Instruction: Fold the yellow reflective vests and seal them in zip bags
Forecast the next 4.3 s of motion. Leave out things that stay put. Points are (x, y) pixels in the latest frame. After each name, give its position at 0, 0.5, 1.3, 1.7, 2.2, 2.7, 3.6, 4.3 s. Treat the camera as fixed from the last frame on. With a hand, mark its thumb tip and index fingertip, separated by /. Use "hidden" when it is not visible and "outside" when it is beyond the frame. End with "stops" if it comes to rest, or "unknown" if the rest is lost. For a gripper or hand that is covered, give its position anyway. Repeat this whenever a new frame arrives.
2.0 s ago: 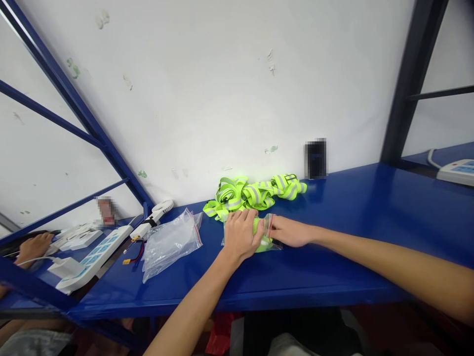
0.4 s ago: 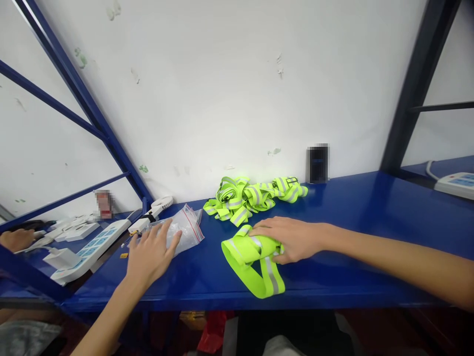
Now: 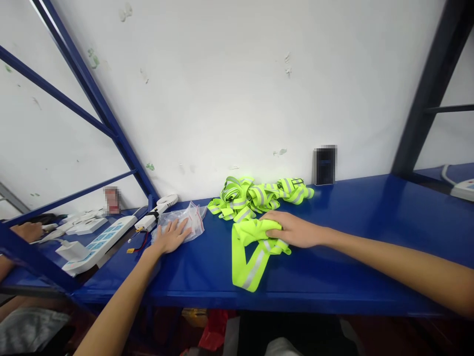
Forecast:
yellow reflective vest: (256, 242) (266, 230) (269, 241) (278, 241) (280, 253) (281, 254) (276, 262) (282, 258)
left hand: (189, 229)/(186, 219) (193, 202)/(194, 193) (250, 198)/(260, 199) (255, 204)/(256, 197) (260, 207)/(258, 198) unknown
right hand: (267, 233)/(259, 227) (275, 207)/(270, 198) (281, 218)/(270, 199) (284, 196)/(282, 184) (281, 216)/(278, 214) (285, 198)/(280, 185) (274, 221)/(267, 207) (282, 197)/(281, 187)

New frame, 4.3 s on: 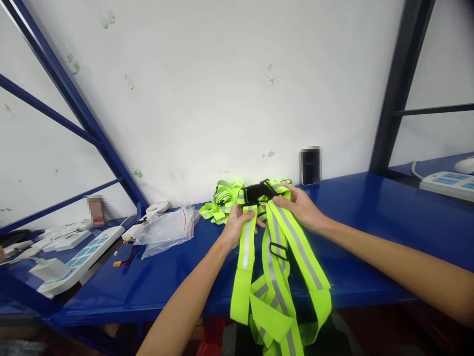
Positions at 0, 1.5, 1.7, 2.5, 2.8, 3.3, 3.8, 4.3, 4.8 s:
yellow reflective vest: (274, 259) (274, 262) (273, 261) (268, 261) (268, 260) (266, 254) (265, 254) (268, 253) (266, 246)
left hand: (256, 213)/(253, 201) (252, 209)/(251, 199) (248, 205)/(243, 197) (252, 208)/(249, 200) (249, 216)/(253, 202) (250, 215)/(243, 202) (242, 210)/(242, 194) (253, 220)/(249, 202) (251, 218)/(252, 203)
right hand: (271, 198)/(270, 189) (272, 213)/(266, 199) (268, 206)/(266, 206) (270, 206)/(264, 196) (273, 209)/(267, 204) (267, 211)/(261, 195) (267, 211)/(264, 197) (268, 217)/(265, 189) (269, 220)/(261, 202)

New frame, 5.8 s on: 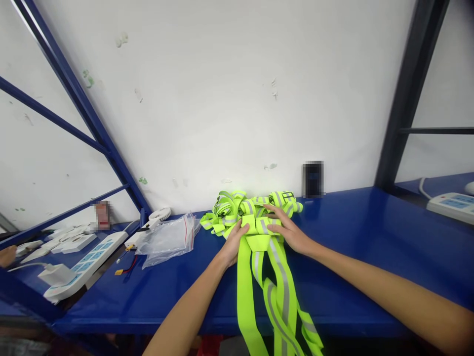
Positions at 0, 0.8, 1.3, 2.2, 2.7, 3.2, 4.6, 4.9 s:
yellow reflective vest: (263, 252) (268, 255) (266, 257) (269, 248) (267, 251) (262, 239) (262, 235) (256, 246)
left hand: (250, 224)/(250, 217) (254, 228)/(251, 213) (251, 227)/(259, 217) (254, 228)/(264, 220) (256, 232)/(256, 216) (258, 235)/(248, 211) (264, 242)/(253, 218) (255, 255)/(246, 226)
right hand: (268, 225)/(262, 207) (268, 223)/(261, 222) (268, 222)/(262, 216) (268, 228)/(263, 216) (274, 227)/(265, 209) (268, 233)/(268, 213) (286, 229)/(266, 222) (283, 239)/(261, 240)

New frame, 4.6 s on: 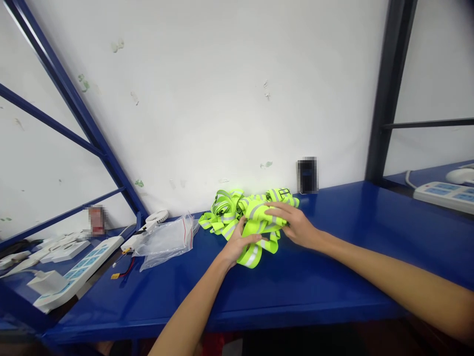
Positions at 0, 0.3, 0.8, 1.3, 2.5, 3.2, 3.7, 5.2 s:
yellow reflective vest: (261, 227) (256, 239) (256, 254) (257, 249) (257, 246) (257, 249) (251, 249) (244, 261)
left hand: (263, 234)/(251, 213) (255, 246)/(245, 220) (241, 291)/(246, 255) (254, 230)/(251, 231) (251, 240)/(253, 233) (256, 243)/(256, 236) (246, 230)/(250, 224) (250, 243)/(251, 235)
right hand: (284, 221)/(264, 214) (282, 231)/(260, 233) (264, 253)/(250, 241) (265, 247)/(265, 253) (257, 232)/(258, 238) (259, 235)/(253, 232) (253, 237)/(250, 234) (251, 259)/(249, 252)

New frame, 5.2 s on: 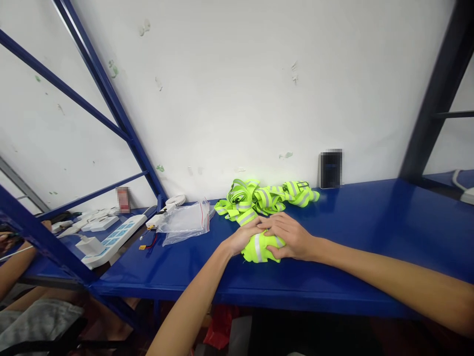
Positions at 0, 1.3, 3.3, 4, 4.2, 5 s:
yellow reflective vest: (261, 247) (269, 220) (297, 224) (288, 228) (284, 226) (287, 217)
clear zip bag: (187, 221) (198, 220) (249, 229) (243, 233) (243, 232) (258, 220)
left hand: (267, 231)/(268, 223) (210, 225)/(210, 210) (279, 245)/(276, 239) (286, 251)/(275, 213) (286, 250)/(270, 206) (295, 238)/(292, 197)
right hand: (268, 245)/(266, 239) (275, 210)/(271, 206) (291, 210)/(290, 216) (287, 213)/(280, 212) (287, 212)/(281, 209) (291, 209)/(283, 206)

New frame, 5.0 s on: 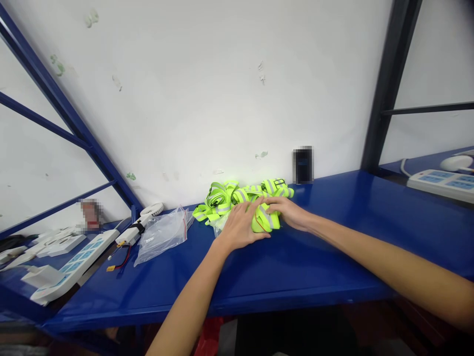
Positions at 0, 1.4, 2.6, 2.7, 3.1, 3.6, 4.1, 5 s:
yellow reflective vest: (262, 220) (240, 230) (244, 233) (244, 233) (243, 235) (242, 237) (240, 238) (233, 238)
clear zip bag: (233, 225) (239, 233) (247, 234) (246, 233) (245, 234) (244, 236) (242, 237) (236, 237)
left hand: (271, 239)/(266, 198) (244, 205)/(247, 202) (253, 211)/(254, 214) (252, 209)/(253, 214) (250, 207)/(252, 214) (249, 208)/(251, 216) (252, 212)/(254, 215) (254, 219)/(250, 215)
right hand: (265, 211)/(258, 209) (253, 217)/(257, 220) (266, 200)/(264, 192) (260, 207)/(256, 199) (253, 218)/(256, 224) (252, 219)/(253, 223) (252, 217)/(252, 222) (254, 224)/(253, 228)

